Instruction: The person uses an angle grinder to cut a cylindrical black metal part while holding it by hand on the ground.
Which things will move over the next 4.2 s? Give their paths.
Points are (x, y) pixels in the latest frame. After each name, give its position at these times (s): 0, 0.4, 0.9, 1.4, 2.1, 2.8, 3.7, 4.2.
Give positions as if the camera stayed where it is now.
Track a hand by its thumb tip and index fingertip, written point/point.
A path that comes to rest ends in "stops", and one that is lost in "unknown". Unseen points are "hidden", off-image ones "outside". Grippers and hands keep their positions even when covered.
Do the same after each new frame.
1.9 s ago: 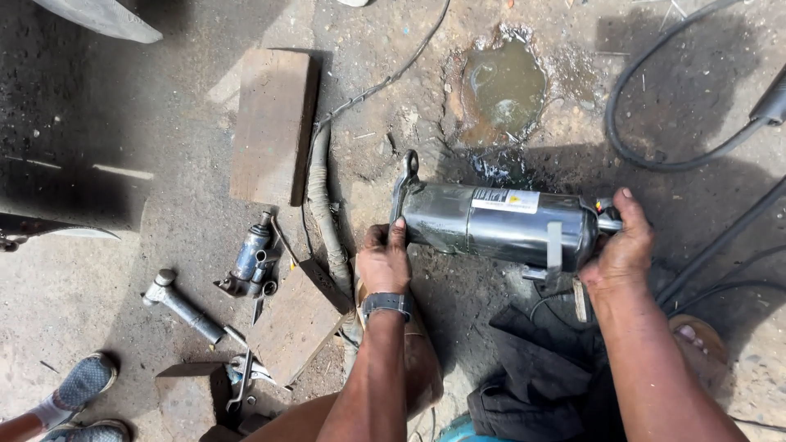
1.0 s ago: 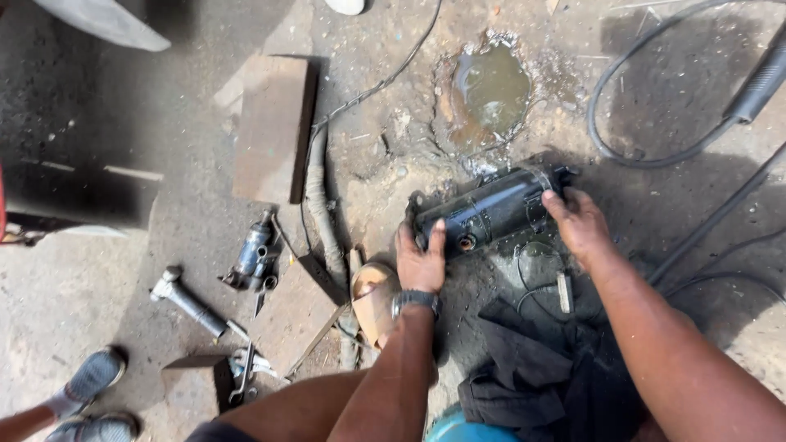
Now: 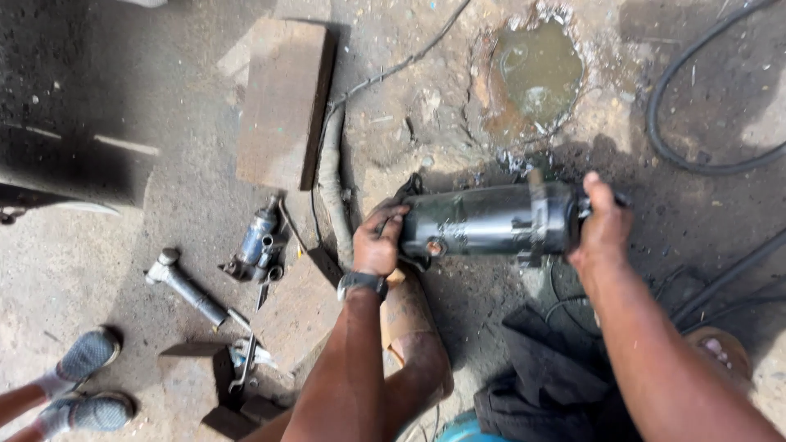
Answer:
black cylindrical metal compressor: (494, 222) (495, 222) (511, 256) (509, 192) (507, 201) (505, 207) stops
dark cloth rag: (559, 378) (559, 378) (559, 378) (559, 378) (559, 378) (559, 378) (563, 403) (542, 365)
left hand: (396, 216)/(407, 204) (397, 214)/(401, 203) (405, 248)/(387, 248) (400, 196)/(402, 186) (420, 220)/(423, 197) (424, 228)/(420, 200) (607, 372)/(559, 342) (494, 322)/(494, 326)
right hand: (584, 171)/(600, 189) (587, 177)/(591, 188) (607, 196)/(610, 226) (601, 191)/(639, 183) (614, 169)/(617, 174) (598, 163)/(593, 173) (578, 352)/(577, 341) (587, 397)/(586, 385)

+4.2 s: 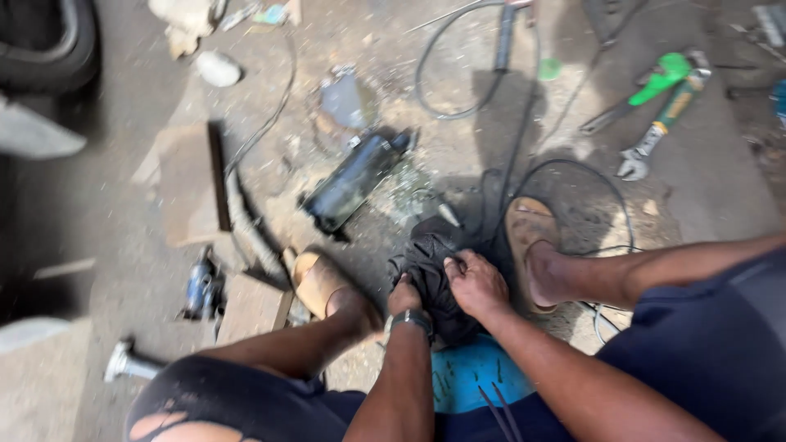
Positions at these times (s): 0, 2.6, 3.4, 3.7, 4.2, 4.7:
dark cloth rag: (440, 276) (392, 283) stops
orange angle grinder with green disc: hidden (538, 167) (422, 175) (414, 190) (428, 196) (429, 218)
left hand: (403, 270)/(411, 279) (479, 276)/(463, 219) (442, 270)/(441, 275) (435, 281)/(438, 286) (373, 249)/(364, 255) (314, 201)/(307, 199)
right hand: (447, 259)/(454, 260) (510, 131)/(497, 142) (402, 194)/(413, 194) (400, 214)/(408, 213) (410, 219)/(426, 205) (416, 226)/(435, 226)

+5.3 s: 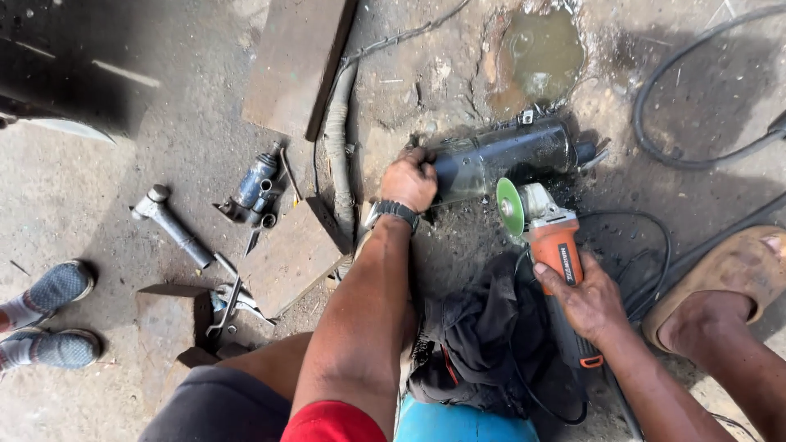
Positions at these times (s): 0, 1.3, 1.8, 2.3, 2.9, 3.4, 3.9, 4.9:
black cylindrical metal compressor: (501, 161) (499, 164) (499, 162) (501, 164) (500, 162) (501, 162) (503, 164) (503, 180)
orange angle grinder with green disc: (559, 264) (549, 249) (547, 242) (545, 237) (545, 241) (545, 238) (544, 245) (569, 270)
left hand: (428, 172)/(431, 161) (435, 179)/(443, 166) (435, 181)/(442, 165) (437, 182)/(444, 166) (438, 183)/(444, 168) (439, 183)/(445, 167) (439, 181)/(446, 167) (443, 206)/(418, 181)
right hand: (539, 273)/(555, 267) (524, 253)/(555, 255) (525, 247)/(550, 254) (523, 245)/(547, 250) (523, 249)/(547, 255) (523, 250)/(547, 251) (523, 254)/(547, 259) (547, 279)/(568, 276)

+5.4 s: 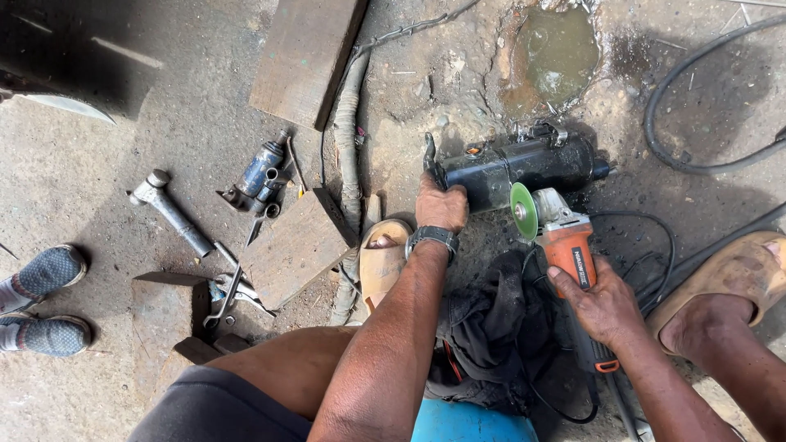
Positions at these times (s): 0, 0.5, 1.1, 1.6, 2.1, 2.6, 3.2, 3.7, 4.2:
right hand: (555, 276)/(575, 262) (556, 261)/(576, 268) (555, 258)/(576, 256) (555, 260)/(575, 262) (554, 262)/(573, 263) (552, 263)/(572, 268) (550, 265)/(570, 278) stops

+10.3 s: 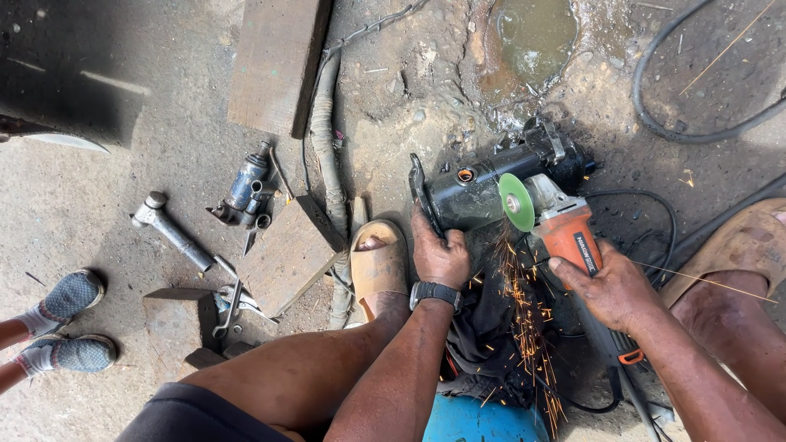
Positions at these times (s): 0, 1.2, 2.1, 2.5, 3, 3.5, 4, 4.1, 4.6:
black cylindrical metal compressor: (502, 182) (507, 195) (508, 196) (508, 197) (508, 195) stops
orange angle grinder with green disc: (572, 248) (610, 279) (590, 267) (589, 268) (587, 265) (585, 265) (583, 264) (581, 265) (582, 278)
left hand: (450, 232)/(418, 197) (459, 260)/(420, 225) (462, 263)/(421, 225) (461, 263)/(422, 226) (461, 259)/(421, 223) (460, 256)/(421, 222) (459, 257)/(421, 222) (459, 257)/(421, 222) (454, 249)/(420, 213)
right hand: (555, 262)/(572, 261) (594, 292)/(614, 295) (571, 281)/(592, 279) (571, 283)/(593, 283) (569, 281)/(589, 279) (566, 279)/(586, 277) (565, 279)/(585, 275) (564, 280)/(583, 275) (567, 294)/(589, 291)

